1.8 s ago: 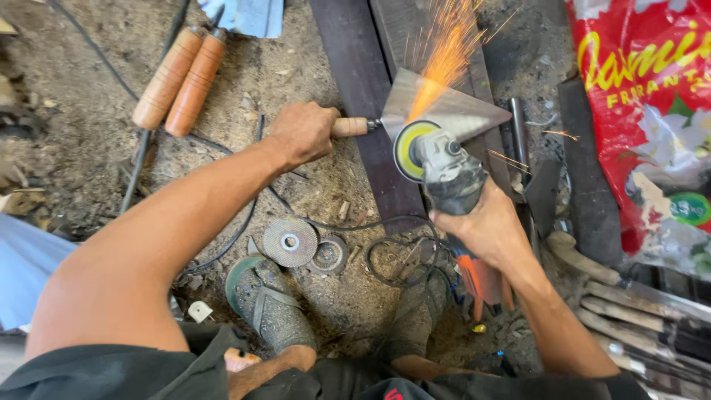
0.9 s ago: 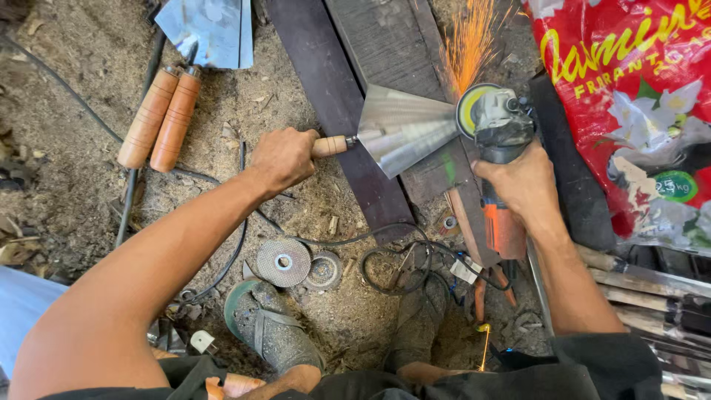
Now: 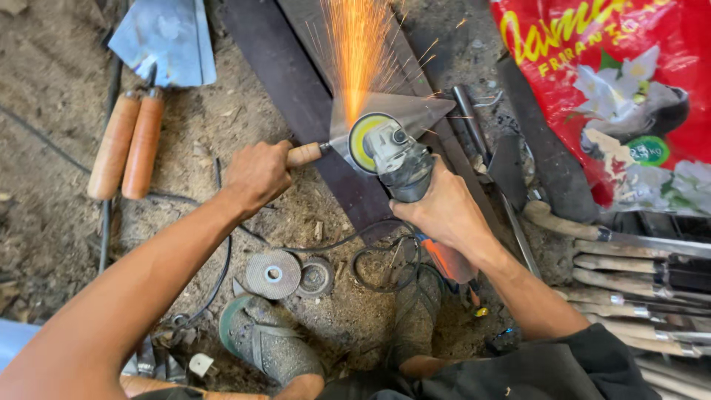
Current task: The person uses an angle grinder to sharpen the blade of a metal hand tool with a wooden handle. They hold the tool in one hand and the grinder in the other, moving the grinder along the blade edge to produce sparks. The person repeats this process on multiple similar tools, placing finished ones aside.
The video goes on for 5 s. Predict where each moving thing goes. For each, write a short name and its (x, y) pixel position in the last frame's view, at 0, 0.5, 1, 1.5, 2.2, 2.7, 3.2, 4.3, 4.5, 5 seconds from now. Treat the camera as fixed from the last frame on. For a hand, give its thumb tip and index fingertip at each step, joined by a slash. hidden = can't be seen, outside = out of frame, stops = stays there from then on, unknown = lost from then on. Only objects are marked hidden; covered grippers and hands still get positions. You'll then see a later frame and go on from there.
orange and black angle grinder: (410, 180) (470, 148) (426, 158) (420, 170) (515, 127) (417, 164) (481, 137) (521, 122) (504, 127) (399, 164)
pointed trowel with wooden handle: (344, 136) (355, 132) (323, 137) (339, 135) (343, 133) (341, 135) (356, 133) (342, 134) (350, 135) (337, 125)
left hand: (280, 165)/(283, 159) (282, 166)/(283, 163) (276, 182)/(277, 163) (296, 173)/(298, 158) (293, 173)/(297, 155) (290, 172)/(291, 160) (288, 171)/(293, 162) (290, 177)/(293, 157) (295, 176)/(295, 160) (291, 169)/(292, 155)
right hand: (400, 206)/(423, 169) (444, 166)/(474, 138) (411, 179)/(441, 149) (408, 196)/(434, 161) (490, 136)/(521, 115) (404, 189)/(426, 157) (459, 152)/(482, 130) (493, 132)/(511, 112) (479, 145)/(497, 120) (387, 188)/(410, 150)

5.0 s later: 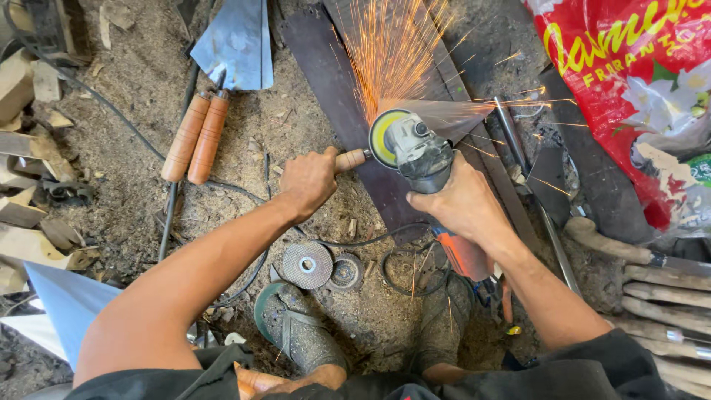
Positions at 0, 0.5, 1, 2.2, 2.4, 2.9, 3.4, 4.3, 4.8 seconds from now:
orange and black angle grinder: (431, 178) (481, 164) (416, 202) (398, 212) (410, 207) (451, 199) (509, 175) (476, 171) (476, 169)
pointed trowel with wooden handle: (378, 139) (327, 91) (150, 206) (119, 303) stops
pointed trowel with wooden handle: (224, 61) (224, 61) (224, 61) (205, 50) (209, 26) (300, 7) (433, 105) (422, 127) (421, 128)
left hand: (329, 175)/(331, 162) (293, 197)/(288, 177) (165, 305)/(133, 305) (176, 132)/(158, 110) (200, 95)/(183, 85) (225, 81)/(238, 48) (421, 189)/(410, 180) (423, 210)/(416, 190) (421, 210)/(415, 191)
right hand: (417, 199)/(444, 166) (474, 163)/(470, 151) (411, 201)/(402, 192) (387, 198)/(381, 188) (398, 200)/(394, 191) (441, 184)/(438, 175) (480, 192)/(498, 164) (459, 189)/(501, 160) (464, 189)/(496, 147)

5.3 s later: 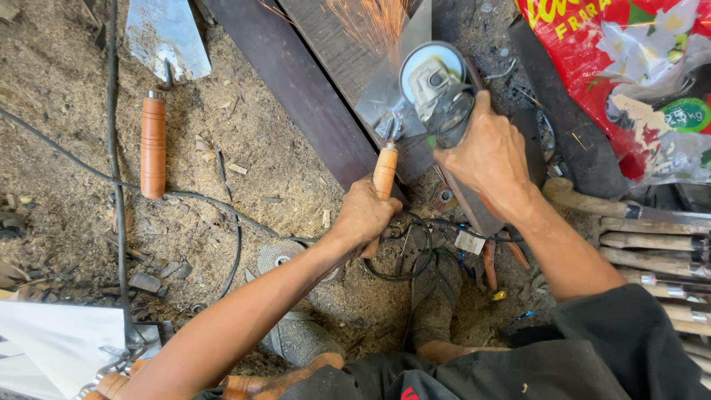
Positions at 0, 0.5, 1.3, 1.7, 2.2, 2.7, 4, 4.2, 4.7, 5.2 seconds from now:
orange and black angle grinder: (452, 128) (448, 144) (476, 141) (451, 153) (429, 143) (439, 149) (448, 143) (448, 150) (422, 157) (499, 125)
pointed trowel with wooden handle: (387, 111) (381, 109) (399, 108) (396, 148) (388, 152) (390, 153) (394, 136) (384, 135) (374, 145) (384, 140)
left hand: (400, 206)/(389, 196) (413, 202)/(401, 199) (381, 192)/(374, 184) (323, 100)/(314, 103) (329, 90)/(321, 94) (329, 96)/(320, 98) (313, 114)/(315, 116) (298, 175)/(301, 176) (302, 203)/(302, 192) (305, 207)/(305, 196)
right hand: (438, 152)/(481, 104) (432, 167)/(476, 128) (455, 163)/(499, 128) (442, 179)/(479, 133) (428, 166)/(454, 126) (432, 174)/(468, 124) (436, 167)/(475, 125) (429, 167)/(478, 126) (413, 181)/(450, 138) (476, 143)/(521, 120)

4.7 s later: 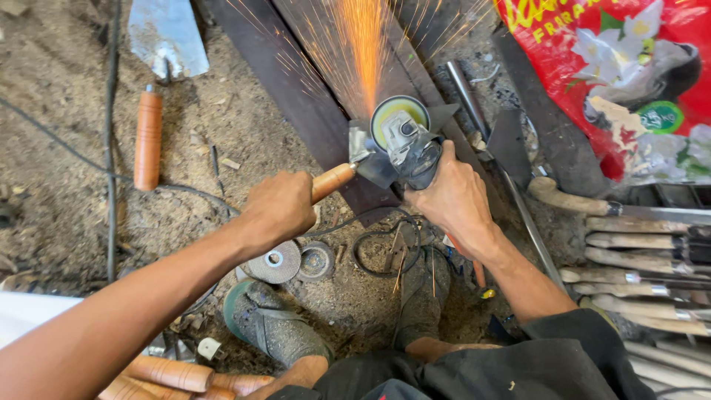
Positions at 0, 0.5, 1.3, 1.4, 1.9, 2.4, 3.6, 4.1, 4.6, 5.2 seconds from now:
orange and black angle grinder: (420, 167) (495, 137) (475, 144) (487, 137) (399, 163) (478, 136) (487, 138) (496, 135) (412, 186) (482, 142)
pointed trowel with wooden handle: (373, 153) (383, 148) (375, 152) (378, 150) (365, 161) (376, 152) (385, 151) (364, 126) (351, 123) (359, 127)
left hand: (301, 209)/(301, 198) (303, 213)/(304, 202) (306, 215)/(309, 206) (307, 215)/(309, 206) (314, 219)/(307, 206) (320, 219)/(314, 207) (316, 218)/(310, 209) (270, 140)/(267, 137) stops
right hand: (411, 190)/(448, 148) (473, 154)/(517, 133) (455, 162)/(498, 138) (462, 154)/(508, 134) (387, 186)/(423, 148) (456, 155)/(501, 134) (468, 157)/(508, 136) (474, 152)/(506, 130) (399, 209)/(432, 167) (459, 161)/(490, 134)

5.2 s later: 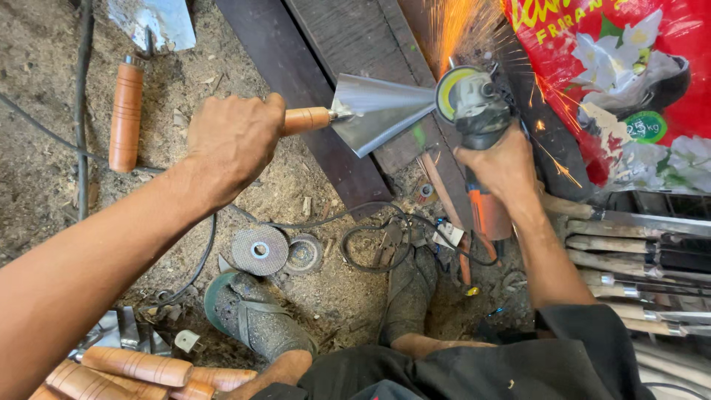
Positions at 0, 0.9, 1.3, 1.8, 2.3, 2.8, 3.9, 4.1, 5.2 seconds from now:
orange and black angle grinder: (483, 133) (443, 146) (422, 161) (435, 150) (404, 154) (405, 150) (486, 127) (433, 137) (414, 141)
left hand: (268, 122)/(259, 121) (268, 132)/(262, 127) (269, 135)/(265, 128) (276, 135)/(267, 131) (276, 140)/(270, 134) (278, 147)/(271, 140) (278, 158)/(279, 156) (283, 164)/(281, 167) (281, 170)/(282, 168)
right hand: (459, 152)/(491, 125) (419, 168)/(453, 141) (407, 185)/(438, 152) (415, 171)/(452, 139) (397, 180)/(441, 138) (396, 173)/(431, 141) (454, 144)/(471, 112) (413, 161)/(434, 130) (391, 169)/(420, 133)

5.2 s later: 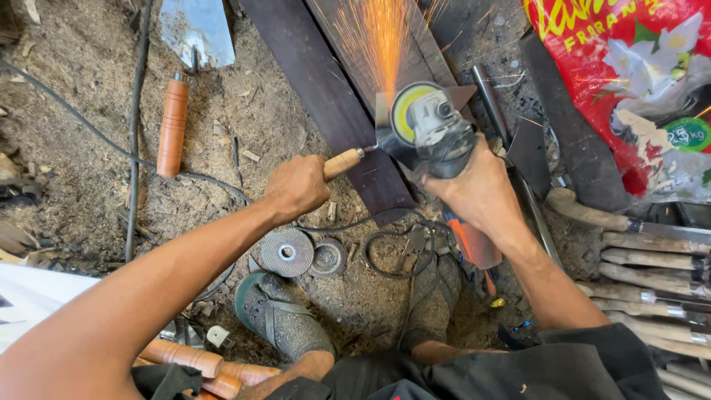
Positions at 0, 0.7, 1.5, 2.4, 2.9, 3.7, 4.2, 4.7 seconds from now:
orange and black angle grinder: (449, 158) (432, 154) (430, 169) (457, 157) (508, 144) (490, 141) (430, 153) (517, 134)
right hand: (425, 184)/(456, 150) (416, 177)/(445, 139) (414, 195)/(441, 157) (438, 177)/(467, 146) (483, 159)/(504, 137) (464, 161)/(486, 135) (416, 176)/(445, 140) (488, 150)/(505, 132)

